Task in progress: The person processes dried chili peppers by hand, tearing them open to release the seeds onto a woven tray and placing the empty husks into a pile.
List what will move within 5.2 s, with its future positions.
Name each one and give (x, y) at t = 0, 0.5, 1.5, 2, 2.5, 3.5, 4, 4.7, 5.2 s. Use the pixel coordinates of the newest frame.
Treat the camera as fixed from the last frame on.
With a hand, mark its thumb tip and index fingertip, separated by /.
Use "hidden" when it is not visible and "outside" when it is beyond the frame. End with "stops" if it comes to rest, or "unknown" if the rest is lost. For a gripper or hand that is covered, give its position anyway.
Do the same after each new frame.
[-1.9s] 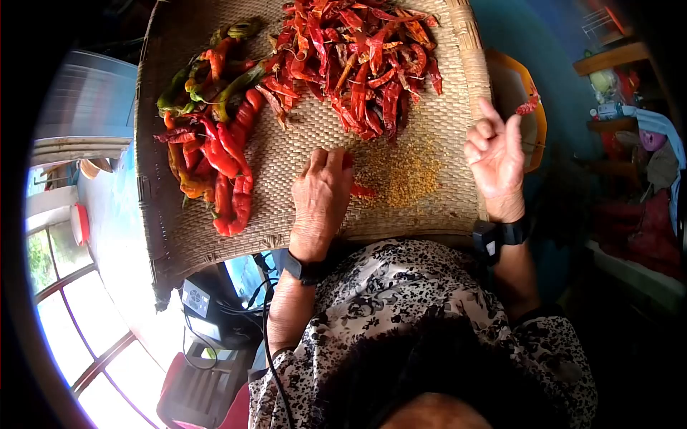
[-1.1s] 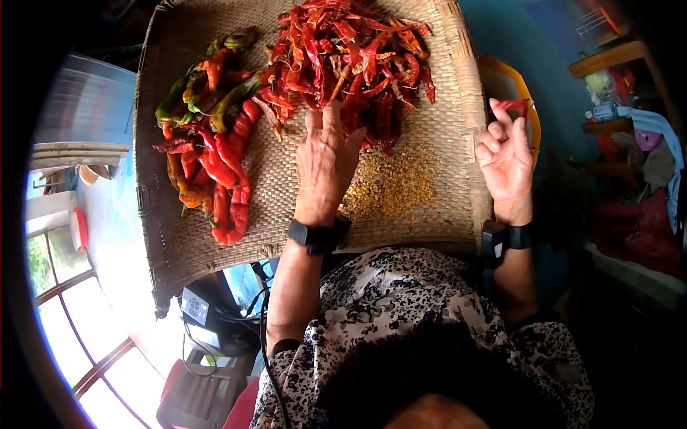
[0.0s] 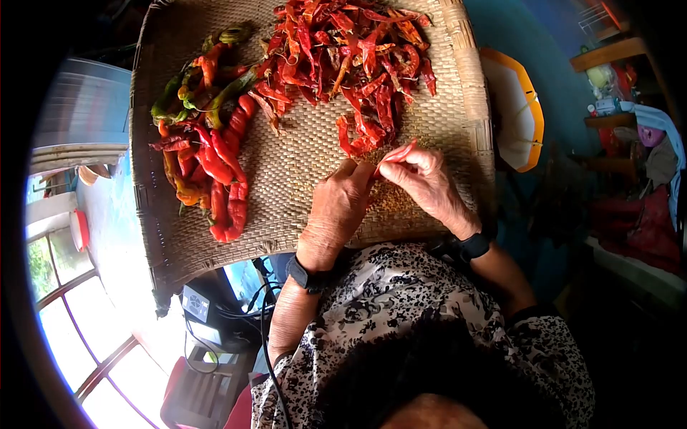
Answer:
thin dried red chili: hidden (382, 195) (393, 168) (452, 139) (529, 86) hidden hidden hidden hidden
dried red chili: hidden hidden hidden hidden hidden hidden hidden (380, 158) (516, 68)
left hand: (369, 177)/(368, 169) (370, 172)/(373, 167) (394, 172)/(394, 157) unknown
right hand: (380, 163)/(380, 161) (423, 148)/(412, 131) (410, 166)/(405, 171) (464, 136)/(454, 146) (543, 103)/(516, 86) (437, 107)/(425, 110) (374, 159)/(372, 145) (388, 159)/(385, 139) (513, 92)/(494, 82)

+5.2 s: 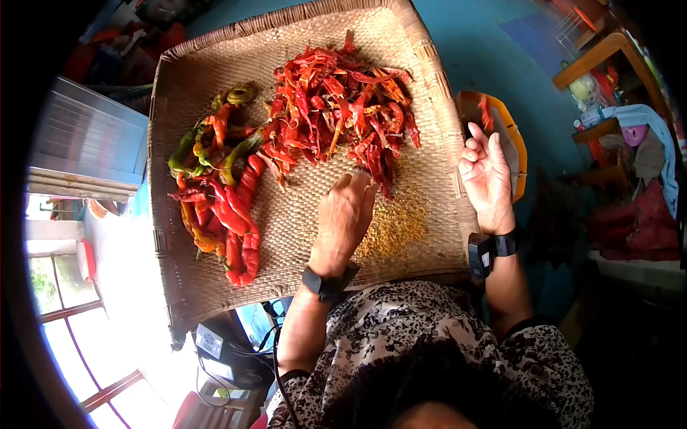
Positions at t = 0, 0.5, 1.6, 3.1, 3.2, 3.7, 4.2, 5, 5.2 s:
heap of dried red chilies: (338, 107) (338, 107) (333, 112) (321, 148) stops
left hand: (375, 184)/(365, 182) (369, 172)/(363, 172) (405, 96)/(387, 72) (353, 184)/(360, 175) (351, 183)/(361, 174) (377, 197)/(381, 184) (367, 198)/(351, 157) (397, 226)/(402, 219) (395, 223)/(398, 217)
right hand: (485, 135)/(467, 129) (385, 195)/(391, 184) (429, 195)/(420, 188) (516, 142)/(500, 133) (514, 144)/(497, 133) (396, 208)/(399, 204) (486, 160)/(470, 153) (477, 164)/(454, 160) (422, 195)/(414, 189)

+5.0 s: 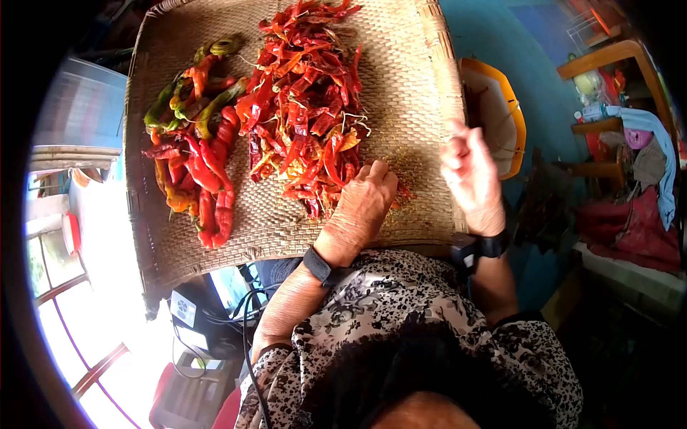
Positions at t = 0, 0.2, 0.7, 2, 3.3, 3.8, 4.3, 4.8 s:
dried red chili: hidden hidden hidden hidden (366, 183) (472, 128) hidden hidden
dried red chili: hidden hidden hidden hidden hidden hidden (366, 184) (377, 201)
left hand: (382, 189)/(389, 181) (380, 184)/(384, 178) (375, 173)/(373, 170) (342, 157)/(345, 158) (370, 182)/(362, 175) (330, 167)/(327, 149) (346, 187)/(352, 179) (350, 178)/(354, 169)
right hand: (477, 129)/(451, 122) (413, 155)/(404, 148) (400, 173)/(397, 170) (492, 127)/(475, 114) (361, 200)/(361, 185) (480, 128)/(465, 129) (367, 194)/(372, 181) (397, 200)/(399, 201)

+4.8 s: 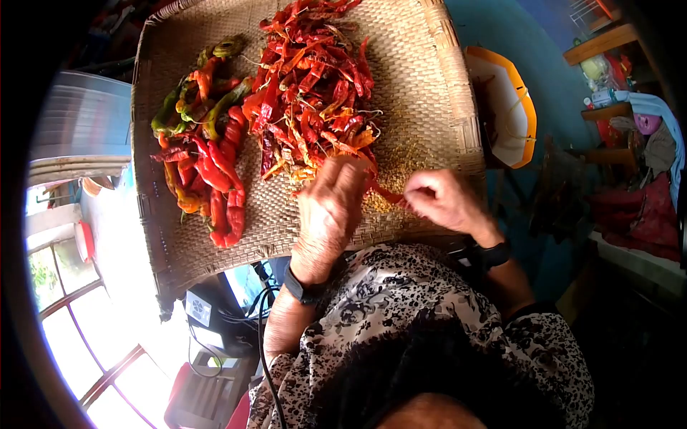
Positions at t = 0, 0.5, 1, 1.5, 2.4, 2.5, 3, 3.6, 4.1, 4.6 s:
long dried orange-red chili: hidden (381, 157) (430, 163) hidden hidden hidden hidden hidden hidden hidden
long dried orange chili: hidden hidden (354, 149) (377, 146) (424, 142) (484, 110) hidden hidden hidden hidden
long dried red chili: hidden hidden hidden hidden hidden hidden (390, 150) (390, 150) (394, 156) (455, 131)
left hand: (359, 171)/(363, 162) (358, 165)/(357, 159) (357, 173)/(353, 163) (347, 160)/(346, 155) (347, 171)/(344, 163) (337, 151)/(336, 138) (360, 166)/(359, 156) (370, 177)/(364, 169) (381, 178)/(373, 172) (380, 179)/(378, 172)
right hand: (409, 192)/(410, 193) (440, 146)/(425, 138) (445, 150)/(430, 163) (461, 133)/(443, 129) (422, 159)/(415, 162) (485, 117)/(464, 113) (389, 173)/(391, 163) (461, 141)/(451, 143) (395, 169)/(390, 175) (461, 137)/(451, 146)

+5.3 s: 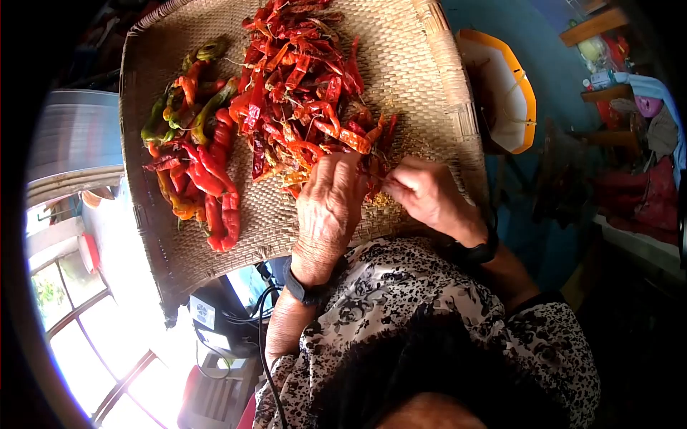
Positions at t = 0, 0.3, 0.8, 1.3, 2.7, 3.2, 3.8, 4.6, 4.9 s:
dark red dried chili: (378, 177) (502, 79) hidden hidden hidden hidden hidden hidden hidden
dried orange-red chili: hidden hidden (372, 162) (506, 99) hidden hidden hidden hidden hidden
small dried orange chili: hidden hidden hidden hidden (372, 161) (513, 93) hidden hidden hidden
slender dried orange chili: hidden hidden hidden (372, 132) (372, 132) (372, 132) (394, 149) hidden hidden
pale dried chili: hidden hidden hidden hidden hidden hidden hidden (386, 173) (408, 163)
left hand: (356, 171)/(357, 156) (357, 154)/(366, 134) (378, 193)/(391, 179) (380, 181)/(370, 172) (370, 177)/(363, 171) (361, 156)/(354, 148) (385, 183)/(377, 175) (375, 176)/(374, 170) (368, 163)/(367, 157)
right hand: (388, 181)/(394, 180) (503, 97)/(474, 91) (388, 165)/(382, 182) (509, 101)/(489, 98) (388, 174)/(383, 159) (514, 101)/(488, 97) (385, 167)/(385, 163) (383, 188)/(384, 184) (401, 175)/(398, 177)

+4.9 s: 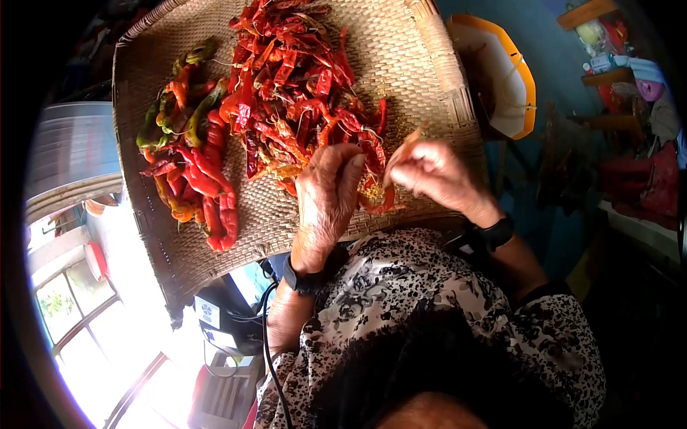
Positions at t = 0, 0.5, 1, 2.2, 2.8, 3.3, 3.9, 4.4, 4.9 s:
pale dried chili: (401, 153) (439, 120) hidden hidden hidden hidden hidden hidden hidden
dried red chili with stem: hidden hidden hidden (419, 156) (408, 157) (414, 140) (415, 139) (414, 142) hidden
left hand: (360, 156)/(358, 149) (361, 144)/(367, 133) (384, 184)/(400, 171) (343, 154)/(337, 146) (348, 156)/(339, 152) (346, 157)/(339, 152) (337, 154)/(333, 151) (378, 173)/(379, 166) (364, 164)/(361, 158)
right hand: (394, 166)/(392, 168) (429, 130)/(423, 133) (397, 149)/(394, 159) (460, 103)/(437, 101) (418, 151)/(423, 148) (413, 144)/(411, 129) (421, 141)/(423, 132) (407, 145)/(401, 150) (398, 141)/(404, 127)

